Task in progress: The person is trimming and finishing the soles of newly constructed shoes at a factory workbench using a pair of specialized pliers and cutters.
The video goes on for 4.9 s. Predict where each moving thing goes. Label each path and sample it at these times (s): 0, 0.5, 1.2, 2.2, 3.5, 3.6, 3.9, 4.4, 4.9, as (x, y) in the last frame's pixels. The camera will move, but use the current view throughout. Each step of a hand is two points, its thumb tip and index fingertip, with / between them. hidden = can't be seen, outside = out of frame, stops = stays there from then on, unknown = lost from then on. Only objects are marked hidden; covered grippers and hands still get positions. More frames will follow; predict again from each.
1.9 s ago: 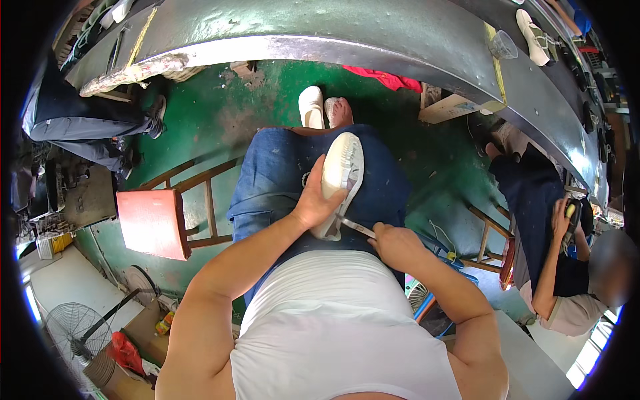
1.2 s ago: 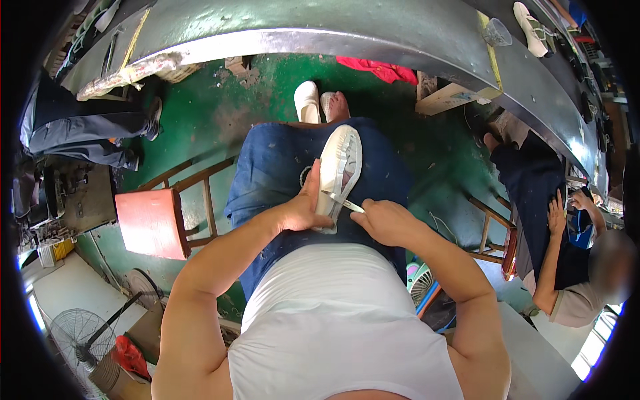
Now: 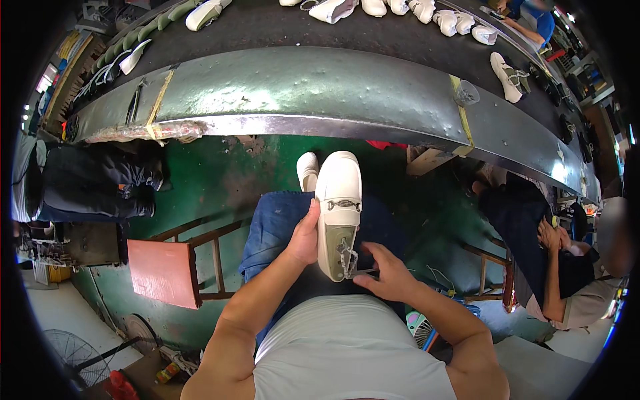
metal lasting pliers: (364, 271) (346, 247) stops
white loafer on a green last: (339, 214) (358, 143) (364, 98) (425, 48) (448, 50) stops
white loafer on a green last: (374, 6) (374, 6) (374, 6) (374, 6) (398, 1) (398, 1) (395, 5) (395, 7) (407, 1)
left hand: (310, 198)/(346, 203) (326, 132)/(361, 139) (331, 78)/(369, 87) (329, 77)/(313, 60) (315, 84)/(304, 64) (316, 84)/(304, 64) unknown
right hand: (356, 280)/(365, 243) (342, 218)/(383, 154) (361, 143)/(381, 104) (418, 47)/(422, 58) (393, 15)/(401, 18) (394, 16)/(402, 18) (408, 17)/(420, 18) (403, 15)/(419, 21) (421, 8)/(425, 20)

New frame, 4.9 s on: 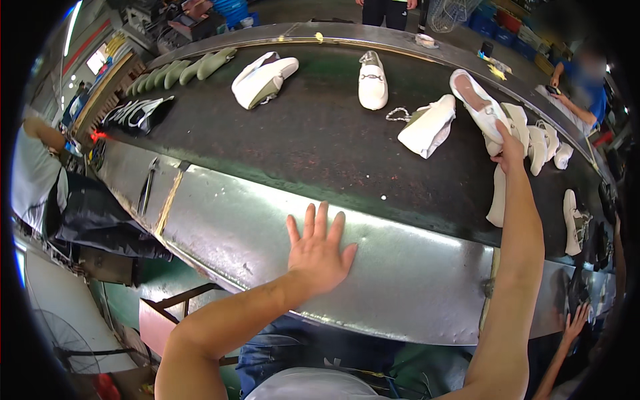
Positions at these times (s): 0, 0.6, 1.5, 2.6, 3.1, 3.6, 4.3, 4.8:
metal lasting pliers: (350, 368) (350, 368) (350, 368) (372, 390) (359, 378) (364, 374) (362, 388) (358, 381)
white loafer on a green last: (480, 108) (408, 188) (283, 224) (310, 261) stops
white loafer on a green last: (517, 124) (517, 124) (490, 153) outside outside outside outside outside
left hand: (349, 247)/(335, 213) (330, 257)/(296, 209) (334, 283)/(338, 254) (353, 378)/(335, 350) (329, 374)/(330, 350) (333, 375)/(339, 358) (331, 382)/(331, 361) outside
right hand: (495, 120)/(495, 132) (454, 217)/(441, 220) (495, 159)/(499, 154) outside outside outside outside outside

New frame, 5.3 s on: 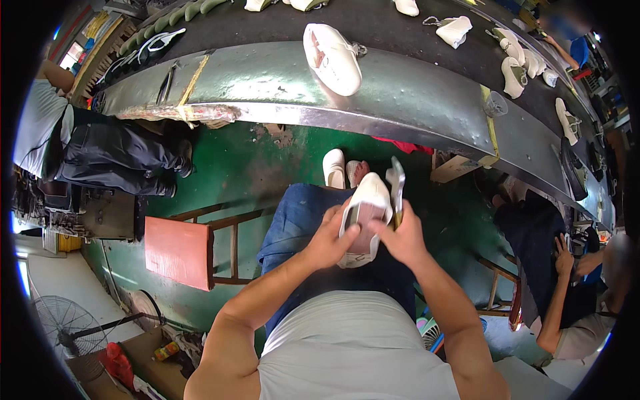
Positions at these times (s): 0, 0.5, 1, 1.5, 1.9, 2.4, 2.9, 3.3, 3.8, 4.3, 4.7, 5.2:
metal lasting pliers: (397, 190) (392, 223) (372, 255) (377, 252) (370, 256) (374, 234) (394, 222) (381, 221) (369, 252) (408, 245) (404, 239) (378, 238)
white loafer on a green last: (364, 220) (359, 237) (366, 237) (364, 237) (363, 237) (365, 232) (367, 229) (363, 233) (365, 235) (353, 213) (357, 233) (362, 231)
left hand: (358, 233)/(352, 205) (349, 253)/(361, 233) (352, 269)/(348, 230) unknown
right hand: (372, 224)/(386, 207) (379, 245)/(387, 235) (397, 268)/(393, 252) (405, 263)/(404, 250) (389, 272)/(392, 264) (396, 248)/(395, 231) (395, 243)/(402, 241) (385, 235)/(397, 239) (377, 266)/(386, 265) (405, 263)/(403, 263) (396, 260)/(394, 257) (385, 261)/(387, 256)

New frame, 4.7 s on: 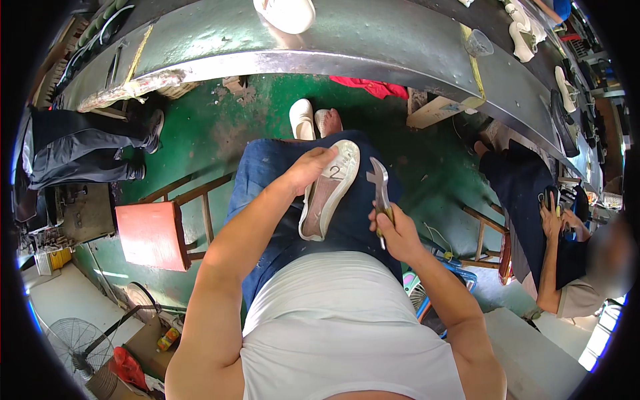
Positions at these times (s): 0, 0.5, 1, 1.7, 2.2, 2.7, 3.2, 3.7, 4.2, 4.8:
metal lasting pliers: (382, 195) (351, 197) (343, 202) (350, 201) (346, 163) (345, 191) (375, 135) outside outside outside
white loafer on a green last: (329, 190) (333, 188) (328, 189) (328, 190) (329, 189) (331, 190) (324, 186) outside outside outside
left hand: (338, 152)/(337, 156) (321, 192)/(322, 185) (322, 183)/(320, 167) (325, 189)/(331, 166) (329, 193)/(332, 167) (324, 219)/(314, 178) (323, 163)/(327, 161) outside outside outside
right hand: (374, 218)/(372, 215) (362, 221)/(364, 214) (345, 220)/(347, 214) (350, 215)/(348, 222) (349, 176)/(359, 190) (351, 205)/(364, 205) (383, 159)/(389, 148) (383, 2)/outside (380, 3)/outside (378, 6)/outside

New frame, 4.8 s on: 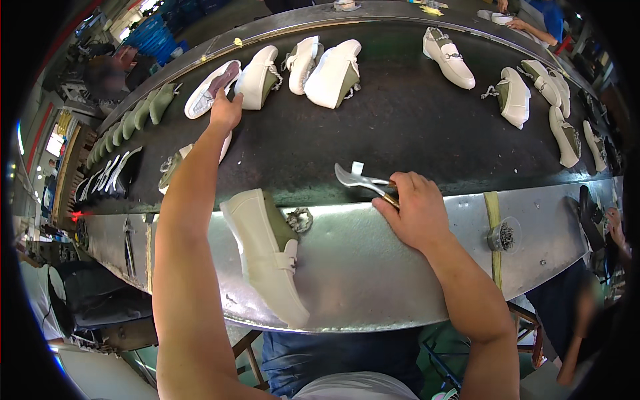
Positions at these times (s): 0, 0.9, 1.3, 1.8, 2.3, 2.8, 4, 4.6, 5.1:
metal lasting pliers: (367, 182) (367, 171) (361, 264) (378, 334) (399, 351) (364, 378) outside stops
white loafer on a green last: (257, 77) (121, 123) (310, 374) (352, 368) (347, 362) (342, 373) (345, 385) (357, 389) (351, 392)
left hand: (239, 91)/(223, 89) (97, 205)/(102, 175) outside/(294, 366) (348, 365)/(341, 361) (350, 358)/(341, 333) (328, 369)/(327, 348) outside/(329, 381) (334, 387)/(356, 386) (332, 376)/(353, 374)
right hand: (380, 203)/(394, 183) (378, 191)/(392, 173) (372, 283)/(387, 260) (370, 360)/(383, 343) (387, 376)/(388, 366) (357, 396)/(356, 388) (370, 384)/(360, 382) (370, 380)/(357, 386) outside/(349, 392)

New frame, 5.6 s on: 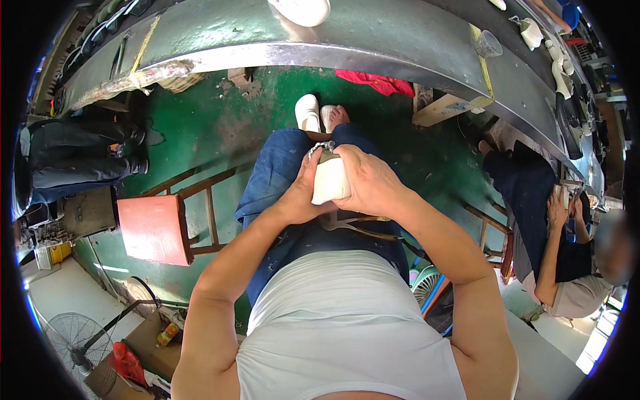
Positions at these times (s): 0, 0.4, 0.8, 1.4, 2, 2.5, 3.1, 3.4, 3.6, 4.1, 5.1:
metal lasting pliers: (355, 224) (355, 229) (379, 221) (371, 210) (355, 209) (356, 186) (359, 166) (353, 179) (355, 193) (392, 192) (364, 193)
white loafer on a green last: (330, 178) (334, 153) (327, 187) (344, 189) (342, 189) (342, 180) (346, 181) (336, 186) (340, 185) (340, 148) (349, 188)
left hand: (325, 199)/(323, 153) (338, 166)/(329, 137) (318, 185)/(321, 191) (334, 211)/(339, 186) (318, 188)/(331, 182) (324, 186)/(318, 171) (341, 198)/(345, 170) (330, 203)/(316, 181) (337, 216)/(318, 178) (330, 174)/(360, 121) (335, 193)/(332, 188)
right hand: (337, 196)/(340, 152) (377, 246)/(378, 221) (402, 247)/(389, 236) (385, 231)/(385, 217) (384, 222)/(380, 211) (379, 202)/(376, 180) (370, 178)/(378, 179) (364, 198)/(375, 201) (365, 211)/(374, 213) (396, 202)/(383, 209) (383, 216)/(391, 215)

